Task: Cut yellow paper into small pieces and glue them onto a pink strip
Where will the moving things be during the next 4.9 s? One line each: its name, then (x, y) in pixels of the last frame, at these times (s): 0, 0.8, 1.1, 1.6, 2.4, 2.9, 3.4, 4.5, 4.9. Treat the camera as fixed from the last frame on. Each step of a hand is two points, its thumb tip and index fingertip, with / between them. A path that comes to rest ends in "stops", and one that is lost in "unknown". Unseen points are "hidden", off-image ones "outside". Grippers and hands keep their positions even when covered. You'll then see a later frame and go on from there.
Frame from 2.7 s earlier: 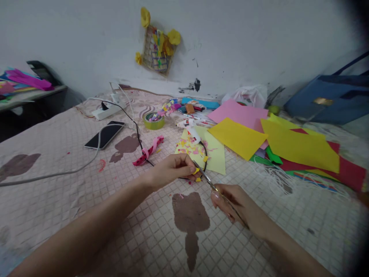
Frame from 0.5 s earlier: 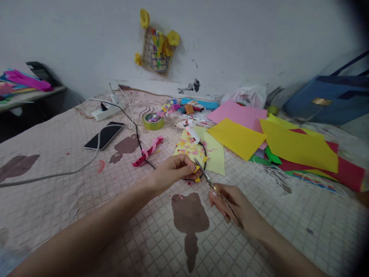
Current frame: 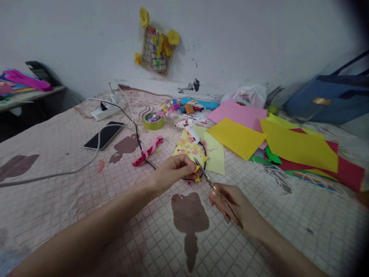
gold-handled scissors: (212, 185) (212, 185) (212, 184) (212, 185) (212, 184) (216, 174) (214, 175) (218, 172) (218, 172)
small yellow paper scrap: (197, 168) (197, 168) (197, 167) (197, 168) (197, 167) (180, 155) (177, 156) hidden hidden
left hand: (200, 168)/(195, 170) (201, 168)/(195, 170) (201, 167)/(195, 170) (200, 168)/(194, 170) (199, 167)/(194, 170) (183, 151)/(180, 154) (176, 154)/(177, 157) (190, 170)/(191, 168) (189, 173)/(187, 171)
right hand: (207, 190)/(215, 208) (207, 189)/(214, 207) (208, 189)/(213, 207) (207, 189)/(215, 207) (206, 191)/(216, 207) (214, 176)/(214, 195) (211, 178)/(211, 195) (217, 173)/(213, 190) (216, 173)/(212, 189)

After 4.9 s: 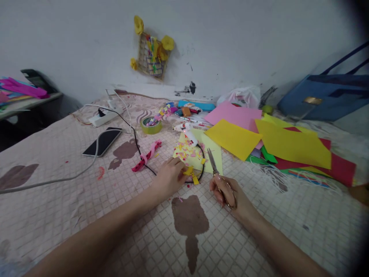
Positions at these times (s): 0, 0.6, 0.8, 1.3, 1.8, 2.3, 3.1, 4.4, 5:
gold-handled scissors: (216, 174) (216, 174) (216, 173) (215, 172) (212, 172) (214, 172) (207, 186) (206, 186) (217, 173)
short yellow paper strip: (189, 171) (189, 172) (189, 171) (194, 174) (198, 181) (200, 182) (193, 165) (192, 165) (202, 182)
left hand: (188, 176)/(187, 174) (188, 175)/(187, 171) (185, 174)/(186, 174) (194, 172)/(191, 174) (200, 178)/(196, 182) (200, 177)/(196, 186) (193, 166)/(189, 169) (192, 165)/(188, 168) (202, 178)/(199, 185)
right hand: (214, 175)/(211, 191) (213, 176)/(211, 192) (213, 175)/(211, 191) (202, 177)/(202, 181) (202, 181)/(203, 188) (204, 182)/(207, 190) (201, 188)/(204, 203) (200, 188)/(208, 204) (204, 182)/(205, 188)

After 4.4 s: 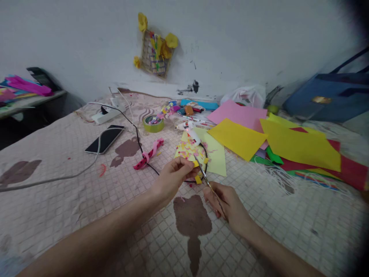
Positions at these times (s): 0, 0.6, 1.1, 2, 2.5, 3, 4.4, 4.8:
gold-handled scissors: (209, 185) (221, 172) (222, 172) (219, 173) (214, 176) (210, 186) stops
short yellow paper strip: (195, 164) (205, 182) (206, 179) (204, 186) (199, 171) (196, 167) stops
left hand: (196, 164)/(191, 167) (205, 178)/(202, 184) (207, 181)/(201, 183) (205, 185)/(201, 187) (202, 172)/(197, 175) (199, 168)/(193, 170) stops
right hand: (203, 187)/(211, 204) (207, 182)/(208, 187) (209, 181)/(215, 194) (206, 184)/(208, 190) (212, 179)/(206, 196) (206, 190)/(210, 206) (207, 191)/(213, 208) (206, 192)/(214, 209)

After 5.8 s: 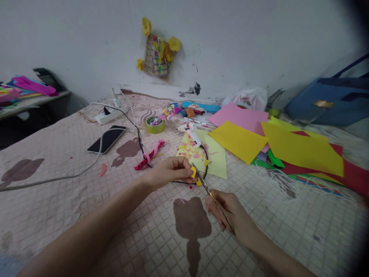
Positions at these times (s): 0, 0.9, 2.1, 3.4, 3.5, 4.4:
gold-handled scissors: (208, 192) (212, 184) (209, 188) (227, 177) (226, 178) (210, 189)
short yellow paper strip: (193, 172) (200, 173) (197, 169) (210, 186) (209, 189) (197, 167)
left hand: (195, 173)/(190, 173) (202, 174)/(198, 177) (200, 170)/(195, 173) (212, 191)/(207, 193) (211, 192)/(205, 194) (198, 168)/(195, 171)
right hand: (204, 196)/(212, 214) (210, 187)/(206, 205) (205, 193)/(211, 211) (214, 187)/(214, 195) (213, 188)/(213, 195) (204, 195)/(211, 211)

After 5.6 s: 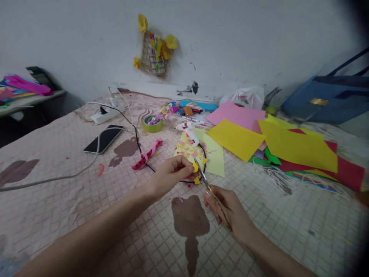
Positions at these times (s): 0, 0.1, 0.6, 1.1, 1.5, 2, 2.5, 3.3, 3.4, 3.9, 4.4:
gold-handled scissors: (208, 186) (208, 186) (207, 189) (208, 187) (208, 187) (208, 187) (208, 186) (214, 178) (213, 180) (218, 175) (221, 174)
short yellow paper strip: (195, 167) (195, 167) (192, 168) (195, 166) (196, 167) (196, 167) (196, 167) (203, 195) (203, 199) (203, 190) (203, 180)
left hand: (196, 168)/(192, 171) (197, 167)/(192, 170) (193, 170)/(188, 170) (197, 167)/(192, 169) (197, 167)/(193, 170) (196, 167)/(193, 170) (197, 167)/(193, 170) (207, 197)/(202, 198) (206, 201)/(202, 202) (206, 187)/(203, 188) (204, 179)/(199, 183)
right hand: (202, 193)/(209, 209) (202, 193)/(209, 209) (202, 194)/(208, 211) (205, 191)/(206, 208) (203, 191)/(206, 208) (204, 191)/(207, 209) (203, 190)/(208, 208) (204, 188)/(210, 199) (202, 191)/(205, 198) (206, 187)/(209, 192) (210, 180)/(209, 192)

